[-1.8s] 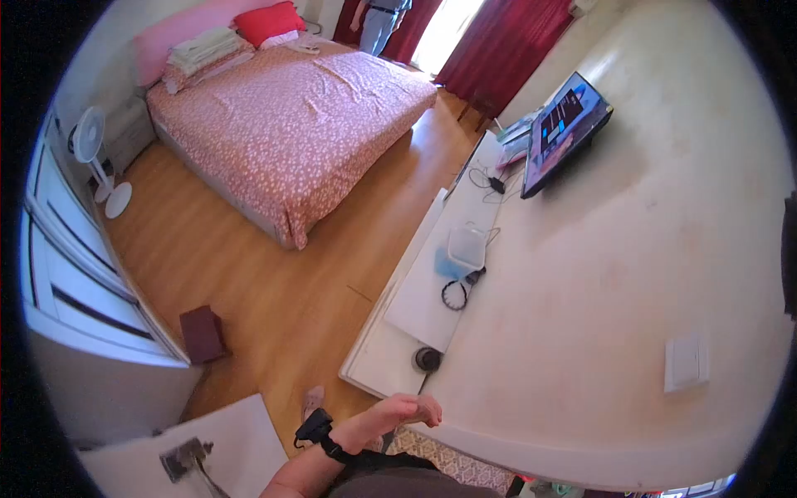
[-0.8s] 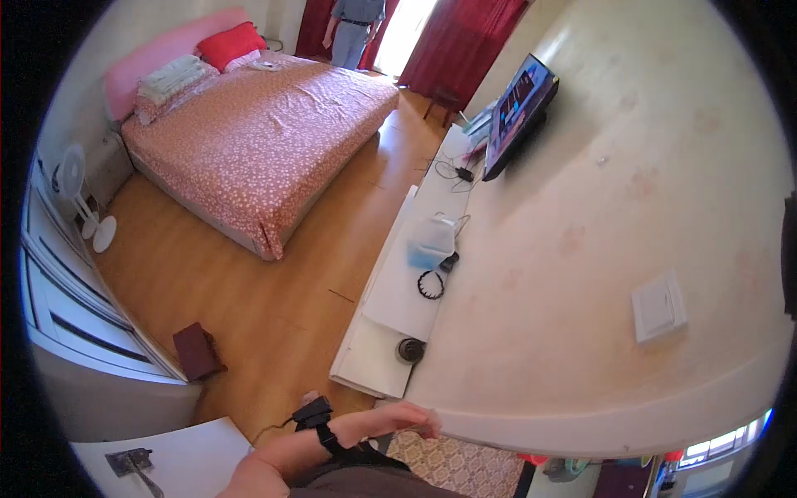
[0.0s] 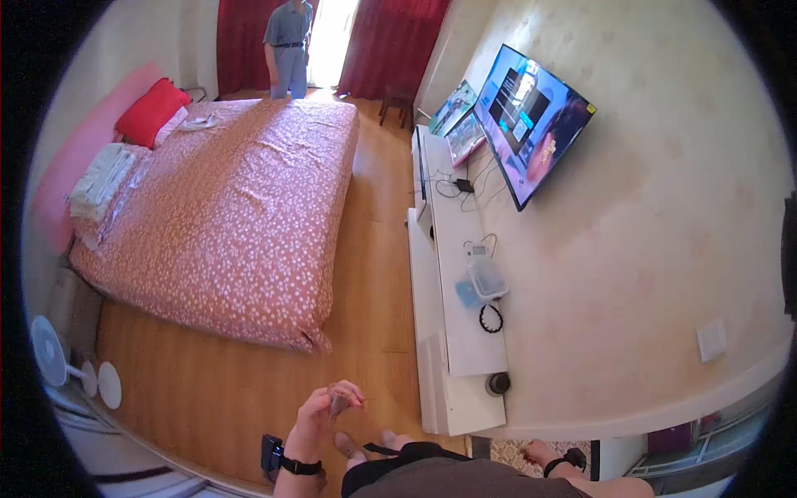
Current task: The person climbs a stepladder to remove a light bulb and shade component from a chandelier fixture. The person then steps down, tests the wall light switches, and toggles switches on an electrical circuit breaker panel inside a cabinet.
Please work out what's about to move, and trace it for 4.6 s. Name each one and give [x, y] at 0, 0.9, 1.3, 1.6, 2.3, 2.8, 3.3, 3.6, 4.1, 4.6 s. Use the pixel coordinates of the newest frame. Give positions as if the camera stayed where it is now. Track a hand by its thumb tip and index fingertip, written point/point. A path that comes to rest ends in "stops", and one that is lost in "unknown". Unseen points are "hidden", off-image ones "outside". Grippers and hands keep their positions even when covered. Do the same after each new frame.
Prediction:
small clear glass lamp shade cup: [341, 401] [272, 218] [255, 199] [259, 193] [426, 377] outside outside outside hidden hidden
left hand: [327, 395]/[358, 404] [264, 205]/[281, 221] [249, 188]/[262, 203] [253, 180]/[264, 199] [434, 352]/[430, 384] [579, 497]/outside outside outside unknown
right hand: [519, 446]/[522, 451] [438, 407]/[441, 415] [391, 420]/[389, 425] [381, 443]/[378, 447] unknown

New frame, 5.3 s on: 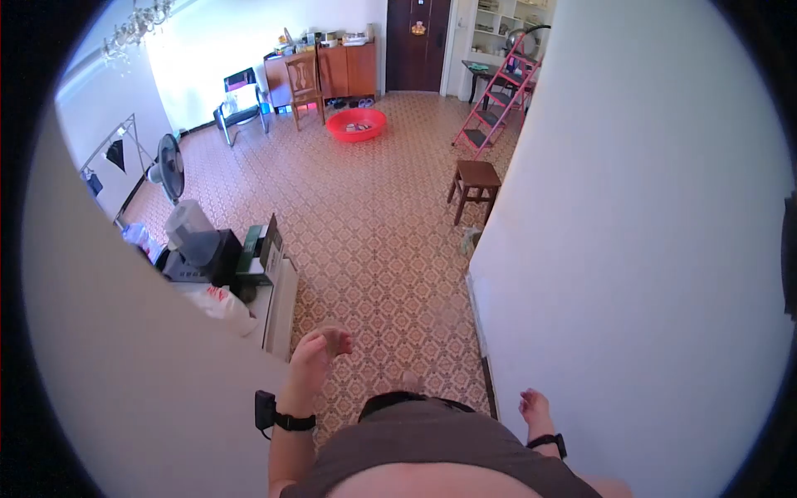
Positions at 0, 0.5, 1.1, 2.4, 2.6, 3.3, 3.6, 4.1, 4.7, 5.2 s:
small clear glass lamp shade cup: [330, 341] [319, 171] [385, 77] [437, 90] [420, 80] [400, 55] [398, 56] [413, 58] [423, 47] [439, 42]
square dark brown wooden stool: [476, 181] [476, 181] [476, 181] [473, 150] [463, 136] [434, 81] [436, 76] [447, 79] stops
left hand: [318, 334]/[341, 329] [308, 165]/[319, 168] [383, 73]/[389, 79] [439, 87]/[439, 94] [420, 77]/[422, 82] [399, 53]/[401, 56] [396, 54]/[397, 57] [412, 56]/[413, 60] [423, 46]/[424, 48] [439, 40]/[441, 43]
right hand: [529, 387]/[528, 387] [454, 170]/[456, 170] [475, 141]/[474, 144] [476, 145]/[474, 153] [465, 128]/[465, 137] [439, 74]/[439, 81] [440, 70]/[440, 77] [450, 76]/[449, 82] [459, 70]/[460, 73] [473, 27]/[475, 27]

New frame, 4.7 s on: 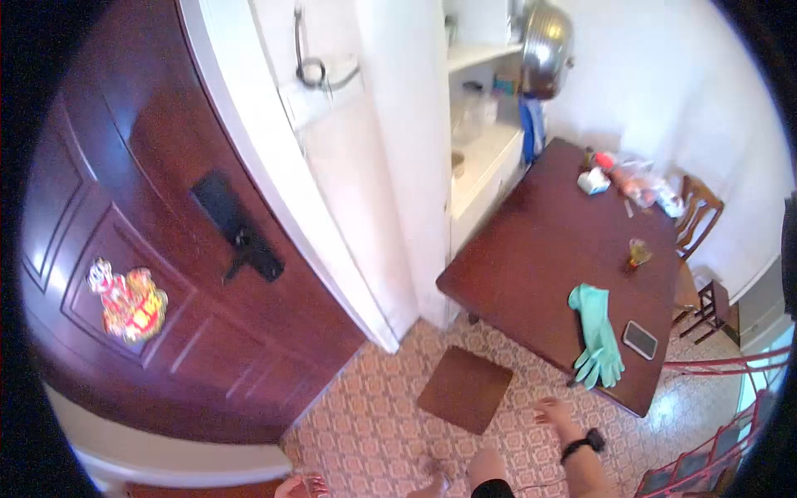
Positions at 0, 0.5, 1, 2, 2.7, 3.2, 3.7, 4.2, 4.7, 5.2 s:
small clear glass lamp shade cup: [311, 486] [332, 381] [353, 69] outside hidden hidden hidden hidden hidden hidden
left hand: [295, 472]/[314, 475] [319, 369]/[345, 375] [343, 46]/[366, 85] unknown
right hand: [535, 401]/[537, 399] [693, 152]/[699, 148] outside outside outside outside outside outside outside outside

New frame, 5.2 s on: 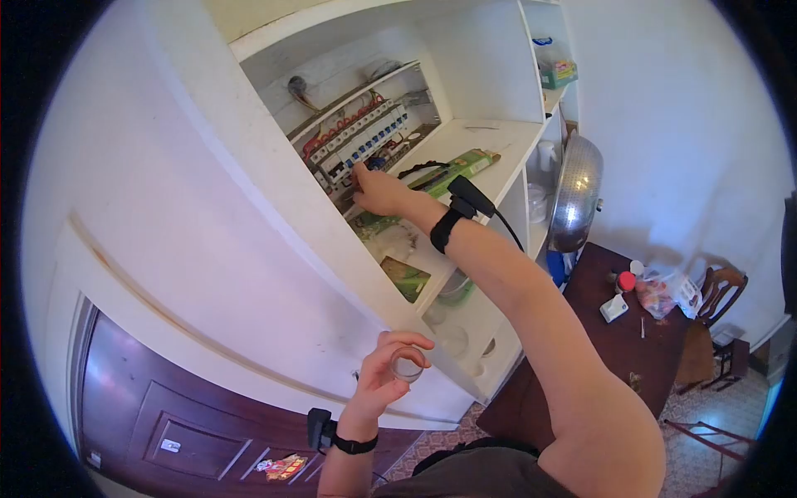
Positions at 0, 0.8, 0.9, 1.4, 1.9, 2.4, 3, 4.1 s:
small clear glass lamp shade cup: [407, 364] [405, 356] [405, 363] [406, 362] [432, 406] [436, 385] [440, 357] [457, 329]
left hand: [410, 382]/[424, 363] [405, 372]/[424, 356] [411, 376]/[428, 358] [403, 379]/[423, 365] [449, 413]/[442, 380] [447, 390]/[441, 349] [451, 359]/[439, 329] [471, 330]/[457, 301]
right hand: [357, 193]/[359, 173] [364, 207]/[365, 177] [356, 194]/[360, 165] [359, 185]/[363, 168] [485, 205]/[486, 184] [697, 320]/[700, 304] [615, 275]/[613, 266] [546, 179]/[538, 168]

